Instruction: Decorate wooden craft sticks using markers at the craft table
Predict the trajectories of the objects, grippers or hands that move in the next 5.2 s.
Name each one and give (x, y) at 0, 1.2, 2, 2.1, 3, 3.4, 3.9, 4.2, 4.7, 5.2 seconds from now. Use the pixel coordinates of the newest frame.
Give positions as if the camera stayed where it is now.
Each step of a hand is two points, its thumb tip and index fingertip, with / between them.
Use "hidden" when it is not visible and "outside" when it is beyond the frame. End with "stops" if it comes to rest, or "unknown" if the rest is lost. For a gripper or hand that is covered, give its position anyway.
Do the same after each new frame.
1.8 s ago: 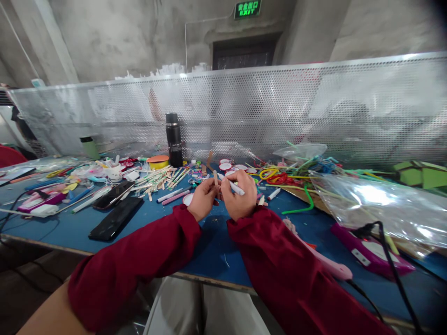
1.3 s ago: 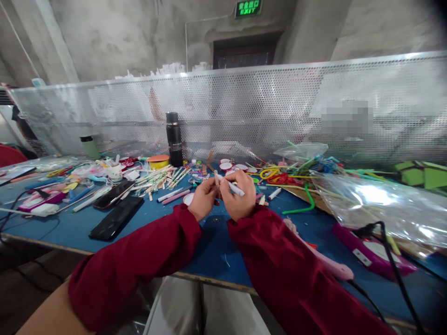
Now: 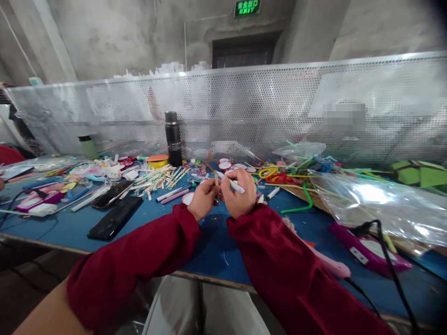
right hand: (225, 177)/(227, 181) (226, 177)/(227, 181) (226, 173)/(223, 169) (224, 174)/(221, 171) (224, 178)/(224, 179) (224, 179)/(225, 178) (225, 178)/(225, 180) stops

